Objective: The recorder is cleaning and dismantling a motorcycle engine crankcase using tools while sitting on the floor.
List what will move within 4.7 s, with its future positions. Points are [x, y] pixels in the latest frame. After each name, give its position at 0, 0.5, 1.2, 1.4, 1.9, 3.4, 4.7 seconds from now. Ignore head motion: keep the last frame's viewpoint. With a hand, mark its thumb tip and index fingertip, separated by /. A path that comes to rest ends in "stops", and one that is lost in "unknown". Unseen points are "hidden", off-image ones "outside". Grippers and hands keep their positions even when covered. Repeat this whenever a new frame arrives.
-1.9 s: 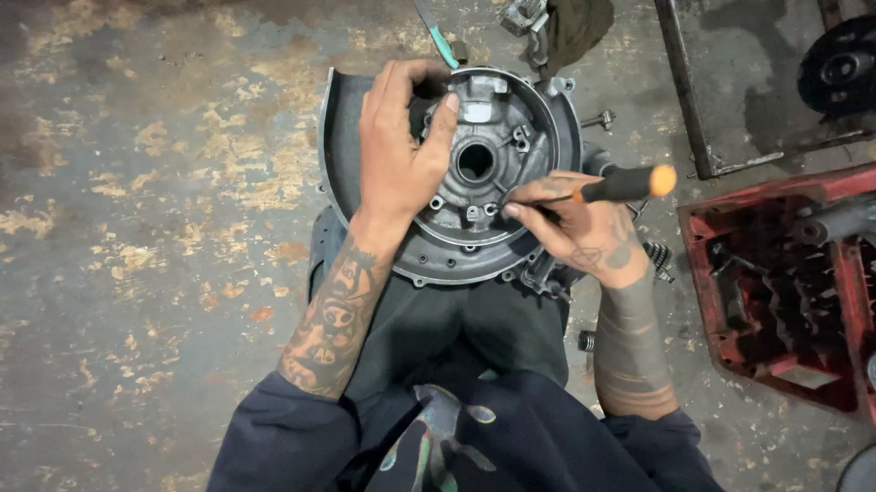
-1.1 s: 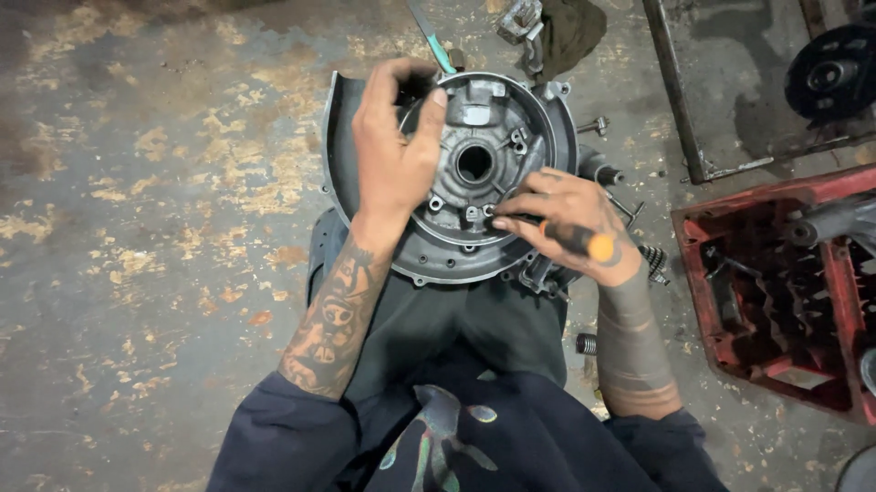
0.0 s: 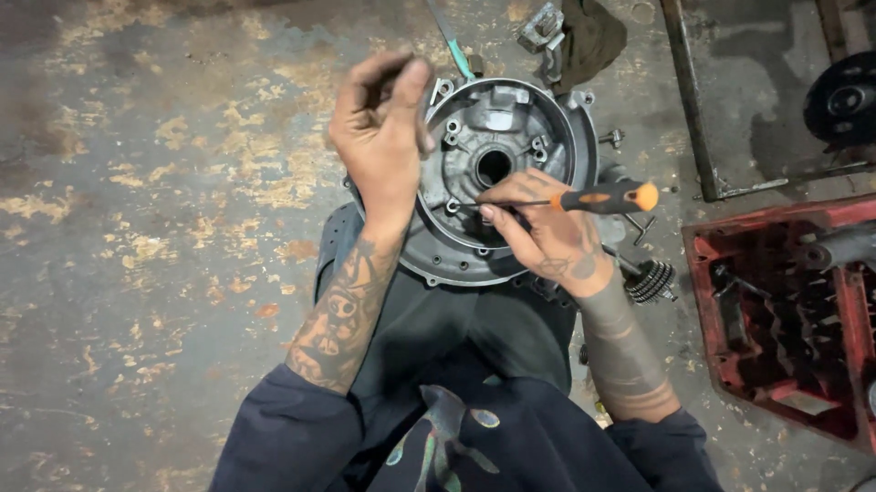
black and orange screwdriver: [575, 201] [531, 228] [510, 230] [639, 129] [519, 121] [471, 146] [473, 146]
grey metal engine crankcase: [483, 180] [483, 180] [483, 180] [483, 180] [483, 180] [475, 185] [466, 190]
left hand: [417, 76]/[402, 55] [421, 83]/[345, 29] [397, 83]/[416, 88] [379, 86]/[418, 105] [393, 89]/[375, 45] [480, 163]/[495, 103] [454, 120]/[465, 90]
right hand: [487, 211]/[483, 208] [470, 215]/[472, 213] [463, 220]/[466, 212] [507, 154]/[511, 148] [465, 133]/[470, 124] [464, 162]/[463, 121] [452, 148]/[459, 135]

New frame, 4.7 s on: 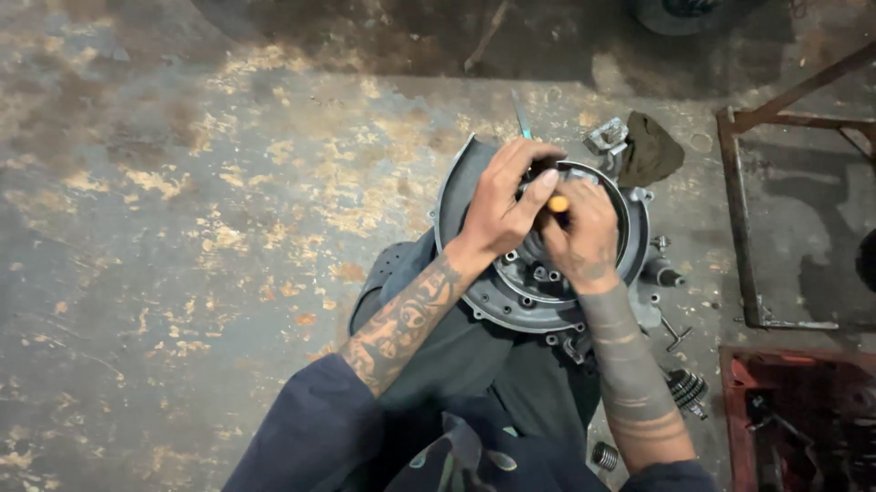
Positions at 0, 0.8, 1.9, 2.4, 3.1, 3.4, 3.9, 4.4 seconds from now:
black and orange screwdriver: [554, 202] [546, 209] [575, 194] [604, 219] [729, 239] [799, 250] [776, 286] [696, 260]
grey metal engine crankcase: [541, 238] [543, 237] [548, 236] [543, 237] [550, 236] [541, 233] [556, 230] [560, 235]
left hand: [553, 174]/[564, 153] [552, 169]/[562, 151] [545, 162]/[562, 148] [582, 203]/[583, 186] [578, 204]/[583, 190] [585, 217]/[592, 202] [589, 195]/[575, 195] [596, 187]/[576, 200]
right hand: [535, 200]/[543, 190] [534, 207]/[541, 197] [552, 193]/[563, 180] [586, 220]/[609, 198] [779, 259]/[783, 223] [871, 274]/outside [817, 289]/[839, 281] [685, 256]/[715, 255]

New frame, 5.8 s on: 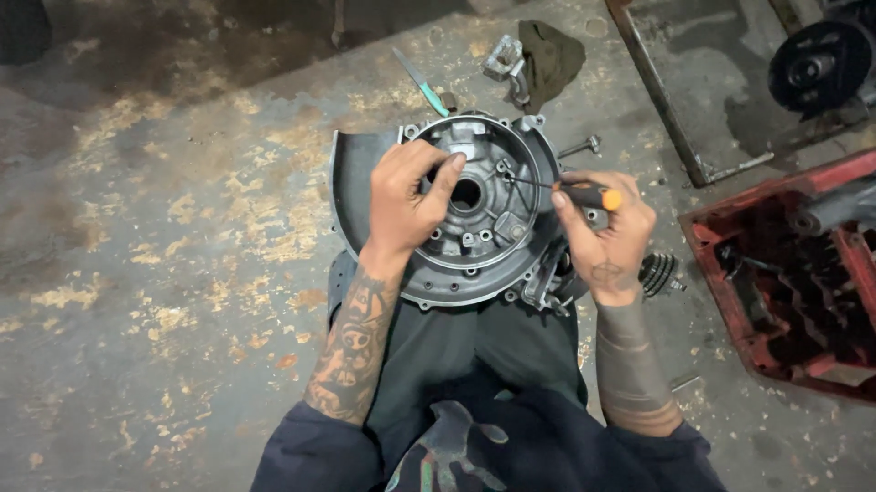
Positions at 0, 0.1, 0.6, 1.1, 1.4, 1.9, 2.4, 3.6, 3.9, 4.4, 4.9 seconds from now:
black and orange screwdriver: [568, 190] [580, 197] [634, 234] [746, 273] [689, 268] [650, 292] [586, 343] [613, 131] [614, 112] [604, 107] [582, 143]
left hand: [462, 155]/[454, 171] [461, 156]/[454, 171] [472, 155]/[462, 173] [499, 181]/[498, 174] [501, 181]/[500, 174] [502, 178]/[497, 178] [506, 180]/[501, 182] [490, 187]/[484, 183] [490, 189]/[483, 178] [496, 187]/[488, 179] [494, 188]/[488, 183]
right hand: [555, 188]/[566, 187] [569, 195]/[579, 186] [612, 249]/[616, 223] [770, 271]/[753, 257] [701, 272]/[702, 254] [636, 297]/[665, 276] [554, 336]/[552, 311] [594, 130]/[594, 131] [600, 110]/[601, 102] [575, 106]/[571, 103] [554, 143]/[557, 129]

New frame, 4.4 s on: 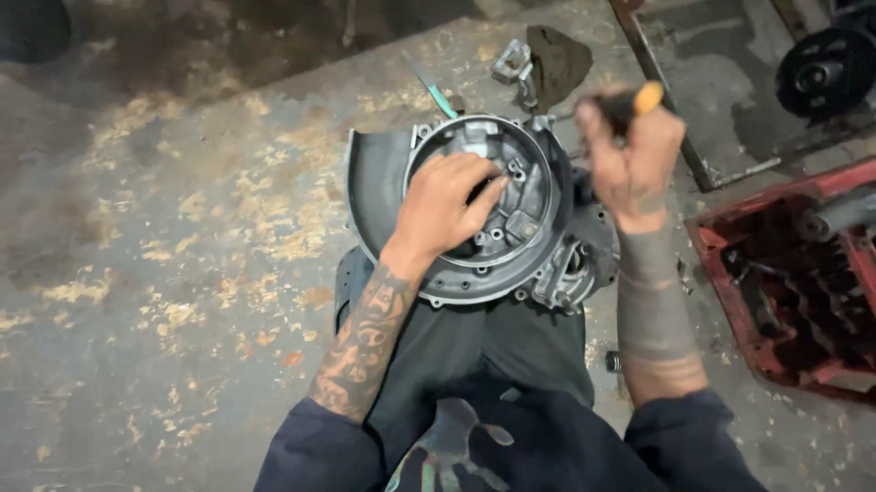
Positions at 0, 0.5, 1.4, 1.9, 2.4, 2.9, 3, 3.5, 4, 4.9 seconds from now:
black and orange screwdriver: [609, 108] [587, 143] [719, 137] [438, 178] [385, 194] [368, 204] [343, 221] [349, 219] [340, 218] [412, 206]
grey metal engine crankcase: [471, 208] [466, 209] [462, 212] [444, 216] stops
left hand: [503, 184]/[495, 176] [501, 185]/[494, 180] [476, 185]/[474, 172] [297, 247]/[276, 213] [334, 250]/[322, 229] [333, 246]/[322, 229] [329, 247]/[318, 230] [330, 249]/[317, 232] [329, 248]/[320, 235] [352, 261]/[325, 221]
right hand: [582, 106]/[577, 104] [559, 143]/[563, 130] [736, 124]/[710, 122] [425, 177]/[424, 164] [370, 193]/[372, 188] [344, 208]/[347, 201] [314, 237]/[321, 223] [323, 233]/[328, 223] [321, 228]/[324, 225] [467, 208]/[414, 181]

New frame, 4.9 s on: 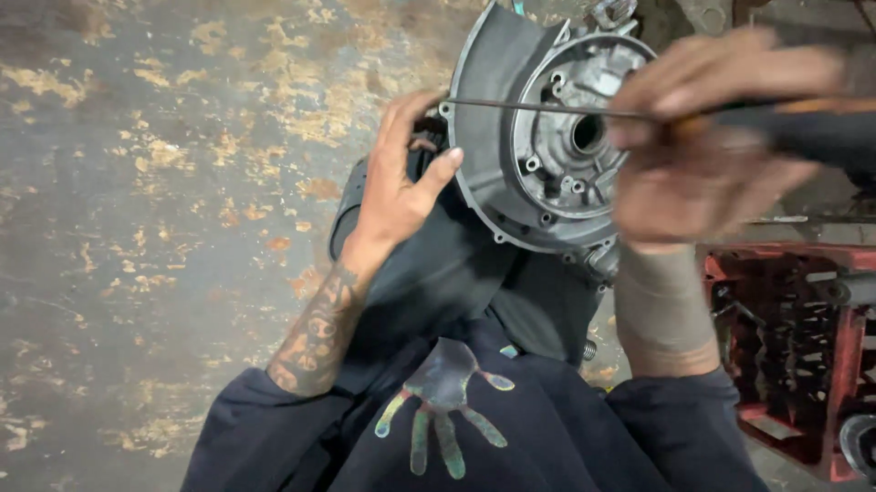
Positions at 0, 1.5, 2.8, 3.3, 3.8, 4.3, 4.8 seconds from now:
black and orange screwdriver: [691, 126] [777, 298] [633, 291] [648, 284] [625, 284] [634, 284] [623, 272]
left hand: [459, 156]/[444, 94] [469, 169]/[440, 89] [477, 177]/[435, 80] stops
right hand: [805, 161]/[720, 91] [827, 306]/[769, 277] [602, 289]/[611, 271] [624, 287]/[629, 274] [593, 279]/[606, 268] [603, 287]/[608, 265] [588, 265]/[599, 258]

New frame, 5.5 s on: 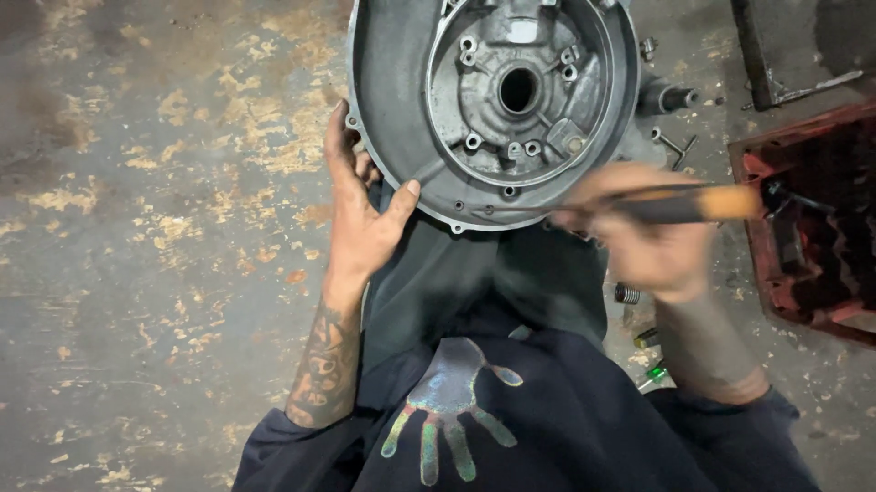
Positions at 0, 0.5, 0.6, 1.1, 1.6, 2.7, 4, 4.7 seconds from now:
black and orange screwdriver: [623, 206] [618, 257] [606, 267] [638, 244] [652, 243] [627, 251] [630, 242] [631, 213]
left hand: [415, 185]/[338, 110] [492, 155]/[474, 81] [491, 154]/[479, 86] [490, 152]/[480, 95] [490, 152]/[483, 97] [492, 153]/[485, 102] [489, 151]/[484, 105] [454, 146]/[481, 94]
right hand: [595, 219]/[581, 210] [582, 256]/[596, 240] [579, 262]/[586, 252] [605, 241]/[611, 230] [637, 246]/[631, 224] [605, 253]/[613, 231] [612, 249]/[603, 229] [603, 210]/[601, 188]

